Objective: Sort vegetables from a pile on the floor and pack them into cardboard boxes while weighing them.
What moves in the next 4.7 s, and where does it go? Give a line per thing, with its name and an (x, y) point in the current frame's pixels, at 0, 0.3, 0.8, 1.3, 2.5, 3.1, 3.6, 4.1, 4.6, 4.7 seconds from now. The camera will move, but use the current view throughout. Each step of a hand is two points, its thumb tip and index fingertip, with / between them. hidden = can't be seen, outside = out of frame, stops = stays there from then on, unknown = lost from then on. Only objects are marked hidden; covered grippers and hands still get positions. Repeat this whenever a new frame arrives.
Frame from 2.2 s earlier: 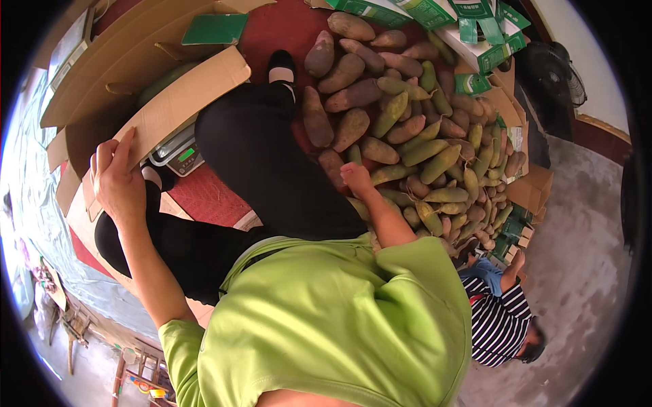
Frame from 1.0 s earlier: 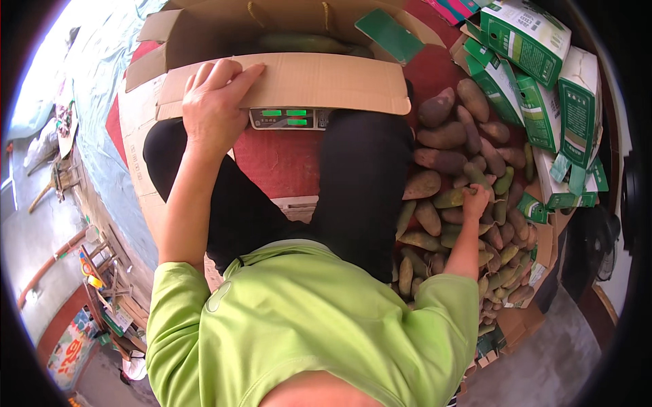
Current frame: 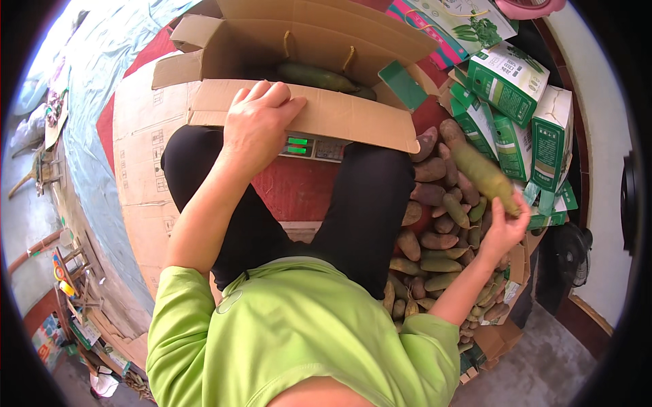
green and white cardboard radish box: (306, 81) (307, 83) (314, 84) (325, 75) (320, 75) (323, 82) (315, 78) (327, 77) (325, 70) (326, 70)
long green radish: (483, 175) (433, 63) (323, 83) hidden hidden hidden hidden hidden hidden hidden
green radish: (395, 241) (395, 241) (395, 241) (395, 241) (395, 241) (397, 246) (465, 126) (327, 64) hidden hidden
left hand: (278, 122)/(300, 102) (276, 123)/(302, 99) (277, 117)/(301, 99) (260, 108)/(285, 85) (256, 111)/(285, 83) (266, 116)/(291, 93) (274, 119)/(295, 98) (267, 114)/(292, 94) (254, 97)/(283, 79) (252, 94)/(279, 77)
right hand: (496, 199)/(513, 194) (471, 98)/(498, 84) (427, 176)/(430, 170) (371, 227)/(371, 224) (370, 258)/(390, 254) (384, 255)/(400, 248) (452, 164)/(477, 135) (434, 136)/(450, 121) (366, 265)/(371, 261) (368, 268)/(372, 265)

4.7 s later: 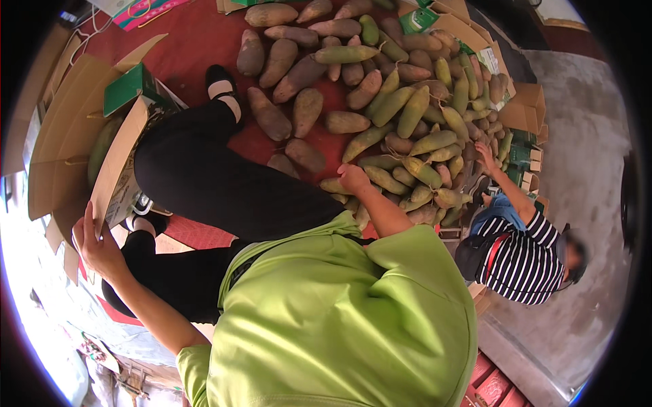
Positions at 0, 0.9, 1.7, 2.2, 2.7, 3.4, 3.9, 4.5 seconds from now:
green and white cardboard radish box: (100, 153) (101, 147) (91, 149) (54, 205) (61, 283) (53, 290) (79, 203) (82, 336)
green radish: (413, 111) (413, 111) (415, 107) (300, 32) (67, 172) (89, 178) hidden hidden
left hand: (98, 224)/(89, 202) (99, 228)/(87, 205) (99, 223)/(89, 201) (110, 221)/(98, 201) (107, 215)/(92, 202) (101, 224)/(88, 215) (93, 208)/(97, 213) (86, 299)/(84, 300)
right hand: (340, 178)/(341, 171) (426, 148)/(424, 150) (422, 108)/(425, 107) (333, 25)/(326, 15) unknown

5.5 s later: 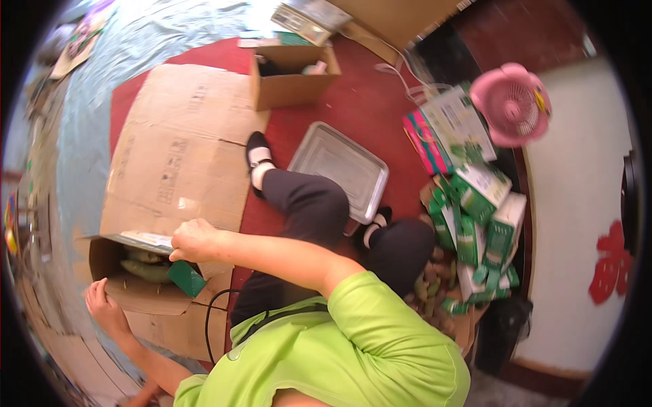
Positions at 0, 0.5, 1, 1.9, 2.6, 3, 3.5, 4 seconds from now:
green and white cardboard radish box: (148, 270) (231, 277) hidden hidden hidden hidden hidden hidden
green and white cardboard radish box: (503, 230) (503, 230) (503, 230) (508, 223) (510, 225) (510, 218) (474, 141) (397, 145)
left hand: (104, 292)/(105, 283) (331, 208)/(341, 203) (354, 216)/(357, 213) (358, 210)/(359, 209) (361, 212)/(362, 209) (369, 188)/(375, 184) (350, 63)/(359, 68) (292, 94)/(302, 92)
right hand: (176, 261)/(184, 251) (386, 144)/(385, 142) (459, 255)/(455, 256) (514, 234)/(497, 229) (506, 244)/(499, 235) (488, 263)/(486, 251) (479, 233)/(493, 200) (452, 195)/(452, 183)

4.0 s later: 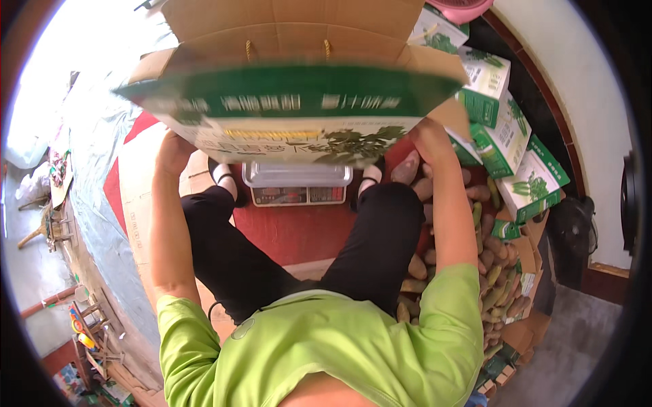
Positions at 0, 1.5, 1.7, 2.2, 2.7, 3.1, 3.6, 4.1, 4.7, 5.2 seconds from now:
green and white cardboard radish box: (295, 97) (289, 130) (289, 130) (298, 122) (297, 125) (299, 123) (298, 126) (300, 138) (293, 135) (292, 134)
green radish: hidden hidden hidden hidden hidden hidden (388, 287) (392, 289) (441, 211) (312, 102)
left hand: (184, 120)/(195, 110) (192, 137)/(188, 112) (245, 162)/(252, 132) (239, 154)/(243, 146) (231, 176)/(253, 155) (233, 176)/(254, 155) (234, 177)/(256, 155) (243, 184)/(264, 163) (251, 183)/(268, 163) (251, 182)/(268, 163)
right hand: (406, 112)/(402, 97) (395, 208)/(395, 203) (379, 246)/(378, 242) (366, 265)/(365, 262) (371, 279)/(370, 274) (381, 272)/(381, 267) (411, 294)/(411, 296) (391, 283)/(388, 291) (439, 214)/(447, 206) (332, 126)/(330, 89)

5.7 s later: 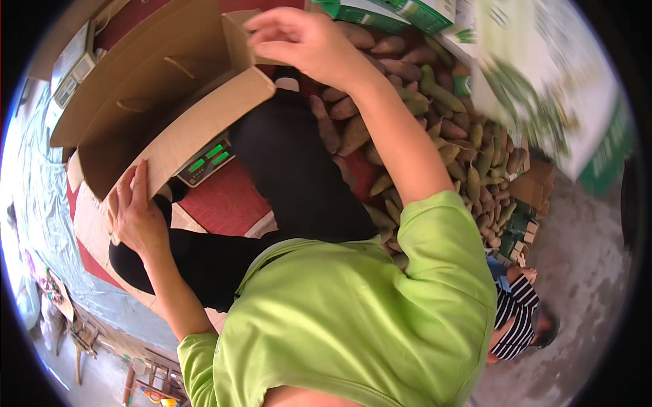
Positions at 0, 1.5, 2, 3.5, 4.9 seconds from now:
green and white cardboard radish box: (163, 107) (163, 112) (155, 121) (169, 94) (158, 117)
long dark green radish: hidden (393, 171) (299, 27) hidden hidden
green radish: (431, 182) (431, 182) (431, 182) (428, 187) outside
right hand: (260, 51)/(251, 32) (398, 199)/(407, 190) (347, 62)/(344, 22) (416, 185)/(417, 172) (292, 30)/outside

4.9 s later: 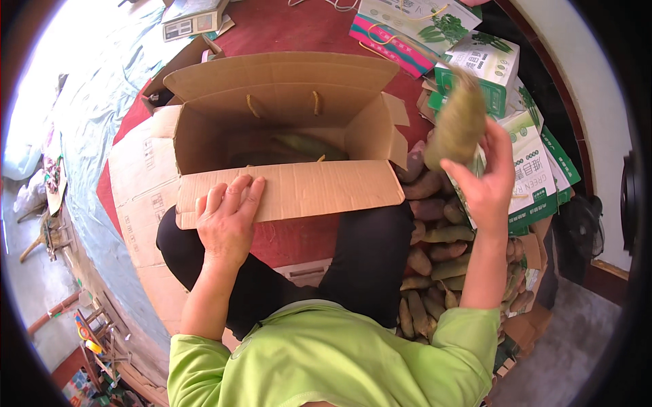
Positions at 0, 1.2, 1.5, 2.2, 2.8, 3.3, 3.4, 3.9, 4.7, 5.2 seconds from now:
green and white cardboard radish box: (285, 142) (299, 125) (299, 123) (295, 128) (297, 136) (295, 124) (292, 124) (294, 120) (297, 122) (293, 117)
green and white cardboard radish box: (520, 173) (520, 173) (520, 173) (520, 173) (520, 173) (520, 173) (520, 173) (520, 173) (563, 218) (607, 285)
green radish: (425, 310) (425, 310) (422, 309) (412, 305) (441, 172) (342, 148) (342, 148) hidden hidden hidden
left hand: (240, 205)/(259, 180) (222, 190)/(244, 164) (219, 186)/(242, 161) (234, 195)/(256, 170) (235, 196)/(256, 171) (224, 188)/(245, 162) (221, 188)/(241, 162) (220, 189)/(240, 161) (226, 192)/(240, 167) (230, 191)/(245, 166)
right hand: (445, 163)/(470, 120) (407, 285)/(412, 279) (401, 306)/(409, 299) (405, 317)/(420, 311) (440, 207)/(460, 182) (418, 163)/(434, 150) (425, 195)/(432, 186) (448, 247)/(450, 245) (493, 231)/(496, 230) (527, 261)/(530, 254)

